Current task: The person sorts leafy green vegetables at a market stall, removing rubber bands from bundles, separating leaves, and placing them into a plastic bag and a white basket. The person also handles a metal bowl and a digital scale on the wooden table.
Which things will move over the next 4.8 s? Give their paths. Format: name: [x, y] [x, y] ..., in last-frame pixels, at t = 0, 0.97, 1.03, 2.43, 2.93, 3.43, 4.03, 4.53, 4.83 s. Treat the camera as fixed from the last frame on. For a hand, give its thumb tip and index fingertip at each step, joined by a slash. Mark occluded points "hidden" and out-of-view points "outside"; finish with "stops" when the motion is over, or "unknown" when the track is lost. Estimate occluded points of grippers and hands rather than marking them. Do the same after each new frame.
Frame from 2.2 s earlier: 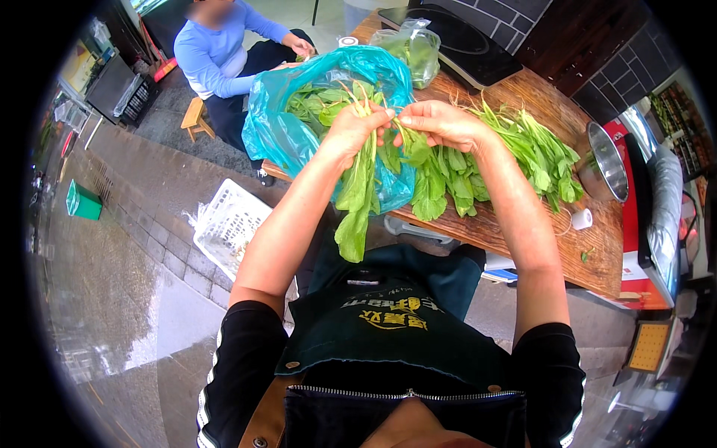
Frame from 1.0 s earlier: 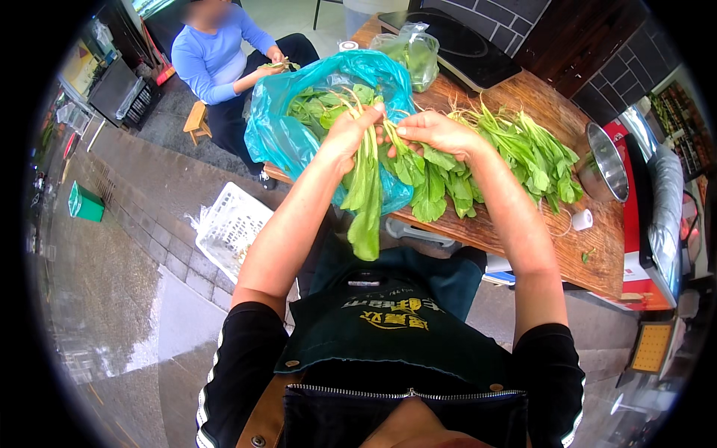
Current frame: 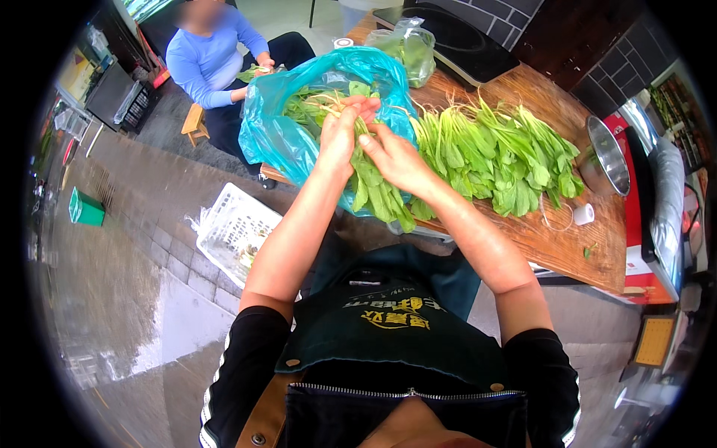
bunch of leafy greens: [372, 170] [367, 179] [367, 179] [336, 141] [320, 171] [342, 166] [361, 180] [379, 170] [378, 163]
left hand: [357, 104]/[363, 98] [373, 119]/[372, 113] [378, 119]/[378, 115] [350, 80]/[347, 82] [337, 112]/[334, 102] [349, 95]/[352, 99] [371, 109]/[375, 109] [378, 101]/[376, 98] [374, 94]/[368, 93]
right hand: [364, 138]/[372, 127] [461, 121]/[464, 123] [463, 117]/[465, 120] [610, 89]/[615, 82] [441, 130]/[444, 126] [394, 123]/[398, 125] [408, 129]/[393, 131] [391, 122]/[394, 111] [396, 108]/[401, 108]

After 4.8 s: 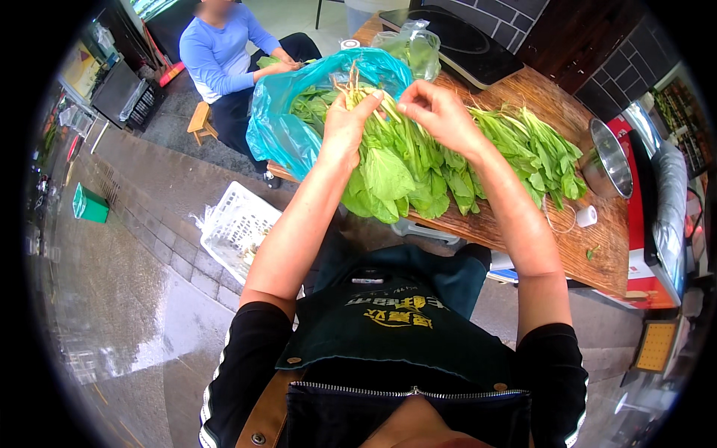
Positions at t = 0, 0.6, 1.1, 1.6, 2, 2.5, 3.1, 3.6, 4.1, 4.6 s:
bunch of leafy greens: [383, 162] [381, 166] [377, 154] [356, 158] [354, 172] [376, 173] [368, 165] [365, 174] [379, 174] [394, 173]
leafy green stalk with curved root: hidden hidden hidden hidden [467, 142] [450, 160] [409, 145] [407, 167] [416, 181] [433, 180]
left hand: [380, 94]/[374, 93] [391, 103]/[386, 101] [353, 93]/[362, 97] [329, 98]/[332, 104] [348, 99]/[352, 104] [394, 107]/[392, 94] [354, 102]/[364, 104] [369, 113]/[376, 107] [395, 115]/[395, 115] [387, 101]/[392, 106]
right hand: [401, 108]/[407, 108] [402, 111]/[409, 108] [392, 40]/[393, 30] [437, 100]/[447, 109] [452, 103]/[448, 103] [413, 106]/[396, 102] [429, 111]/[437, 116] [441, 90]/[431, 90] [400, 120]/[399, 122] [413, 104]/[407, 109]

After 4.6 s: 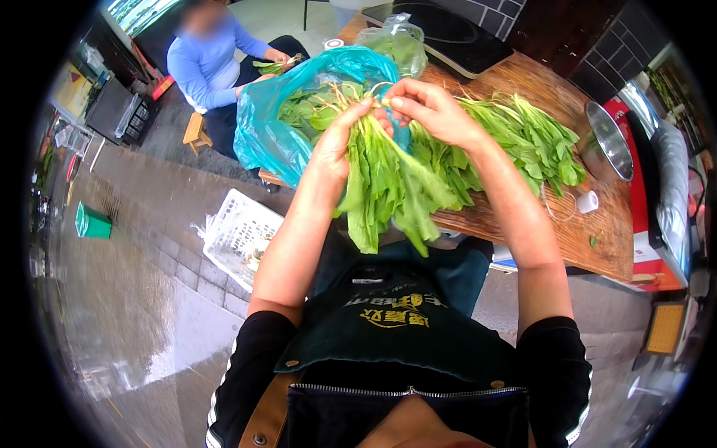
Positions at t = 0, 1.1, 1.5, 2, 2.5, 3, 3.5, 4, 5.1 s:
bunch of leafy greens: [381, 174] [354, 178] [360, 169] [354, 180] [352, 188] [375, 179] [350, 170] [331, 191] [323, 207]
leafy green stalk with curved root: [421, 177] [390, 179] [403, 164] [404, 151] hidden hidden hidden hidden hidden
left hand: [367, 101]/[373, 105] [338, 109]/[355, 102] [341, 104]/[352, 105] [334, 120]/[340, 122] [344, 126]/[351, 123] [372, 111]/[375, 112] [316, 111]/[328, 104] [311, 126]/[324, 117] [306, 138]/[316, 135]
right hand: [393, 101]/[388, 107] [351, 122]/[341, 117] [345, 111]/[352, 112] [405, 92]/[408, 91] [439, 111]/[450, 107] [380, 108]/[376, 107] [443, 180]/[440, 170] [403, 68]/[401, 70] [414, 96]/[429, 100]

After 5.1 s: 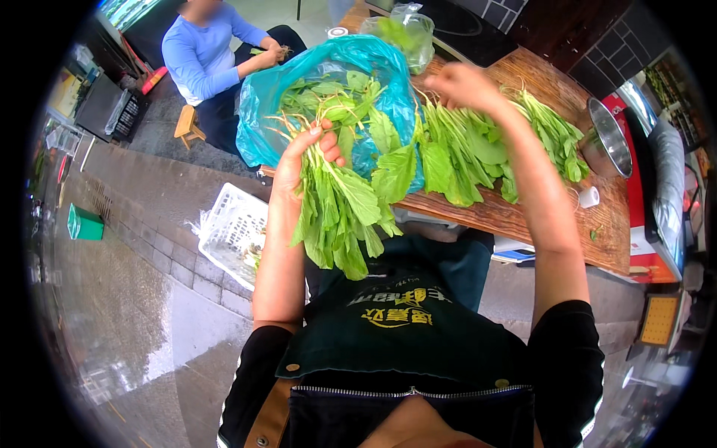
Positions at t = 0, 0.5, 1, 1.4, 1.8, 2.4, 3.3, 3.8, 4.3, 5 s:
bunch of leafy greens: [336, 202] [350, 197] [378, 189] [378, 188] [376, 187] [380, 176] [345, 148] [323, 125] [361, 166] [381, 175]
broad-leaved green stalk: hidden [465, 149] [445, 168] [439, 164] [441, 162] [421, 131] hidden hidden hidden hidden
long pale-stemmed green stalk: hidden hidden hidden hidden hidden hidden hidden [448, 142] [465, 124] [419, 174]
left hand: [319, 128]/[330, 124] [347, 122]/[356, 120] [389, 122]/[389, 121] [382, 118]/[381, 120] [383, 118]/[382, 120] [368, 106]/[366, 106] [319, 80]/[321, 82] [277, 60]/[280, 54] [350, 95]/[355, 94] [372, 108]/[377, 108]
right hand: [429, 88]/[443, 92] [440, 116]/[433, 113] [411, 138]/[416, 141] [433, 153]/[434, 148] [438, 126]/[439, 130] [424, 129]/[427, 131] [596, 81]/[591, 80] [495, 87]/[497, 84] [469, 103]/[465, 105] [433, 104]/[436, 113]

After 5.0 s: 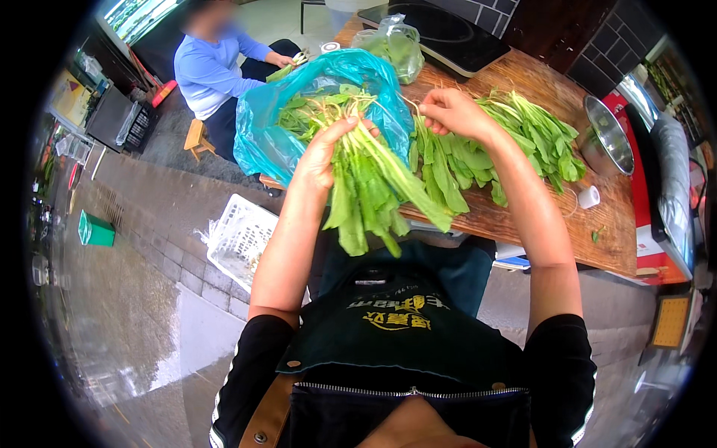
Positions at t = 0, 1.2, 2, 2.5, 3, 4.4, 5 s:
bunch of leafy greens: [367, 181] [353, 196] [367, 192] [367, 193] [337, 209] [367, 196] [371, 208]
long pale-stemmed green stalk: [403, 179] [390, 195] [398, 194] hidden hidden hidden hidden
leafy green stalk with long root: [439, 174] [465, 123] [419, 168] [397, 198] [360, 218] [394, 201] hidden
left hand: [355, 118]/[362, 119] [351, 128]/[356, 129] [370, 124]/[371, 124] [366, 129]/[375, 127] [327, 138]/[342, 139] [377, 126]/[380, 129] [381, 145]/[390, 150]
right hand: [417, 111]/[423, 120] [454, 84]/[444, 89] [387, 134]/[393, 139] [395, 112]/[401, 106] [375, 90]/[378, 86] [383, 133]/[386, 129] [395, 145]/[400, 147]

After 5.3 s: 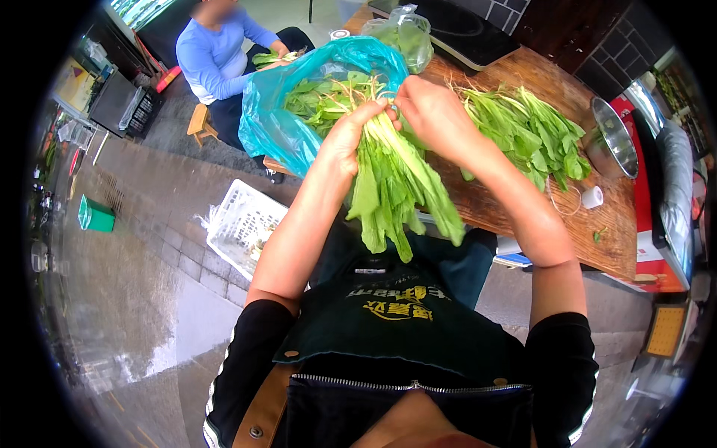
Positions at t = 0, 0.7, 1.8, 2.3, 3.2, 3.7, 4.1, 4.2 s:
bunch of leafy greens: [392, 177] [352, 121] [321, 156] [332, 149] [378, 115] [370, 116] stops
left hand: [381, 99]/[389, 105] [319, 65]/[324, 67] [304, 77]/[320, 77] [309, 77]/[323, 88] [338, 65]/[371, 54] [340, 61]/[352, 56] [345, 62]/[357, 60] [347, 63]/[353, 62]
right hand: [398, 99]/[409, 98] [602, 53]/[601, 47] [322, 81]/[322, 72] [338, 80]/[348, 76] [389, 82]/[348, 90] [368, 86]/[369, 69] [387, 84]/[386, 78] [381, 104]/[385, 94]

